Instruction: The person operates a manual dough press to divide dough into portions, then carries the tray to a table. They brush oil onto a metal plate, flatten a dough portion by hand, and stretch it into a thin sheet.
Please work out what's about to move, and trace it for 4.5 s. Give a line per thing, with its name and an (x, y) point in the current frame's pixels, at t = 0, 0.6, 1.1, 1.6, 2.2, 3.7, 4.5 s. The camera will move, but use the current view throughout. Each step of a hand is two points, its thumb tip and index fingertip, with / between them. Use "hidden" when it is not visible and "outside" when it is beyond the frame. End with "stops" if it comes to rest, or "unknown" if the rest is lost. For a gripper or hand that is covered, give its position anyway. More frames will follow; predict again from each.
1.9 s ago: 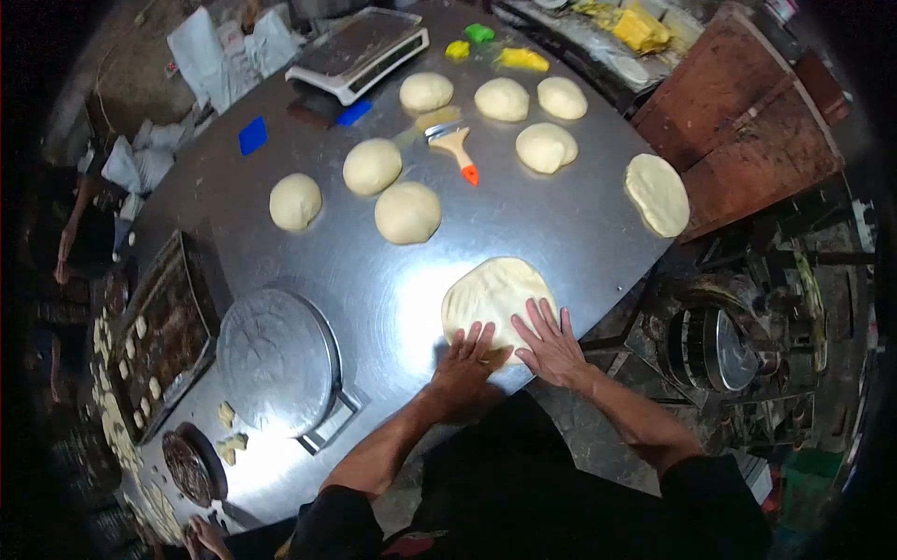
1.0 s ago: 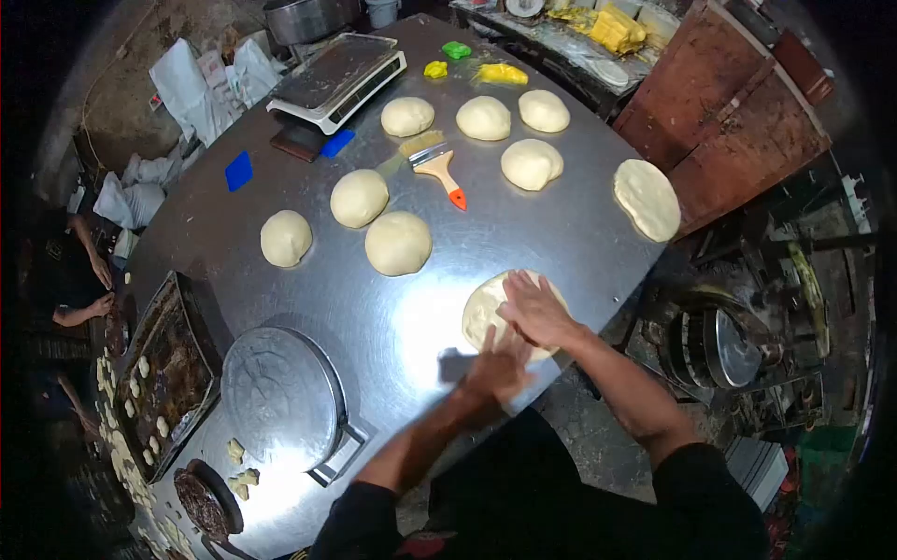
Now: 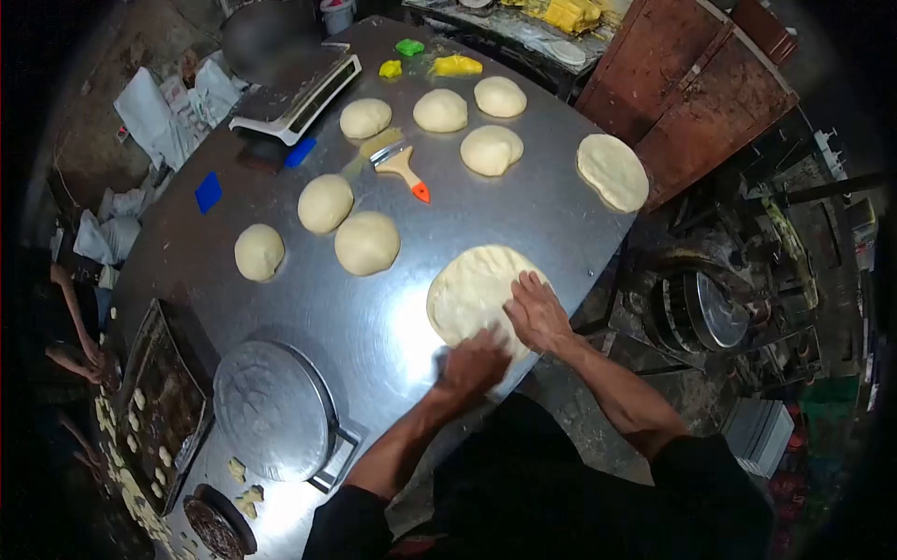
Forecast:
flattened dough round: (486, 300) (486, 298) (489, 301) (509, 300) (571, 213) stops
pale dough portion: (492, 150) (492, 150) (492, 150) (492, 150) (492, 150) (473, 341) (472, 327)
left hand: (510, 362)/(506, 328) (462, 304)/(455, 268) (461, 274)/(451, 264) (493, 268)/(485, 264) (540, 274)/(546, 263) (501, 370)/(494, 331) (491, 403)/(489, 367)
right hand: (510, 302)/(516, 274) (496, 294)/(493, 259) (519, 265)/(525, 245) (554, 274)/(561, 264) (594, 214)/(595, 215) (461, 368)/(451, 337) (498, 358)/(488, 326)

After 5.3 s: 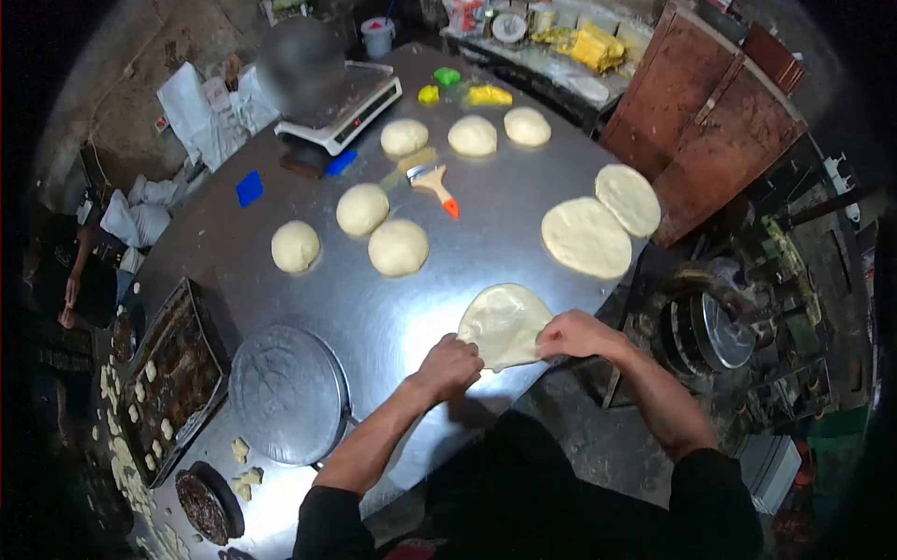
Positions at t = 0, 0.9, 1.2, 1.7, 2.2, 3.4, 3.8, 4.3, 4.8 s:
pale dough portion: (506, 326) (509, 326) (503, 330) (510, 329) (508, 330) (520, 304) stops
round metal pan with handle: (287, 395) (287, 395) (287, 395) (287, 395) (287, 395) (287, 395) (287, 395) (238, 355) (340, 320)
left hand: (475, 377)/(476, 368) (529, 412)/(527, 378) (524, 386)/(519, 360) (489, 333)/(484, 294) (499, 407)/(506, 380) (477, 411)/(474, 402) (353, 537)/(353, 531) (337, 544)/(335, 537) (341, 498)/(338, 487)
right hand: (542, 353)/(545, 345) (449, 339)/(452, 300) (513, 324)/(514, 299) (522, 308)/(514, 279) (530, 387)/(524, 360) (483, 364)/(478, 350) (338, 480)/(337, 467) (248, 415)/(258, 397) (407, 356)/(415, 392)

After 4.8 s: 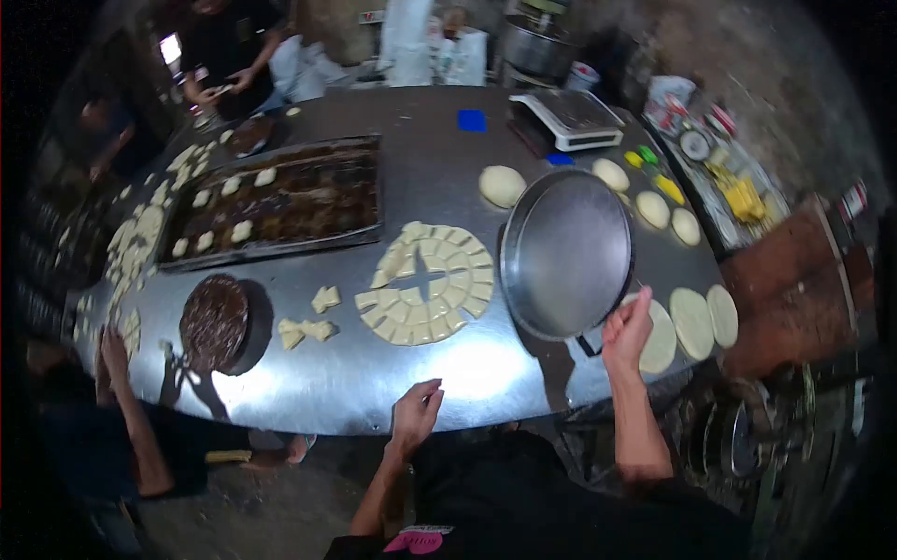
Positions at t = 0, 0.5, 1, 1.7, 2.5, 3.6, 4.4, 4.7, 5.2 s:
pale dough portion: (656, 336) (656, 336) (656, 336) (656, 336) (656, 336) (656, 336) (651, 336) (655, 331) (624, 330)
round metal pan with handle: (566, 253) (532, 369) (517, 379) (539, 361) (544, 355) (525, 356) stops
pastry brush with orange-tipped handle: (619, 217) (619, 217) (617, 218) (581, 371) (581, 319) (593, 361) (644, 251) stops
left hand: (442, 394)/(440, 384) (472, 369)/(462, 348) (467, 371)/(455, 355) (481, 351)/(474, 336) (487, 339)/(481, 326) (475, 338)/(470, 326) (644, 308)/(644, 297) (663, 311)/(654, 310) (630, 313)/(621, 308)
right hand: (649, 289)/(630, 318) (620, 404)/(609, 426) (622, 232)/(614, 224) (604, 380)/(596, 375) (598, 316)/(594, 312) (610, 365)/(607, 364) (677, 322)/(676, 318) (678, 318)/(678, 314) (655, 327)/(654, 321)

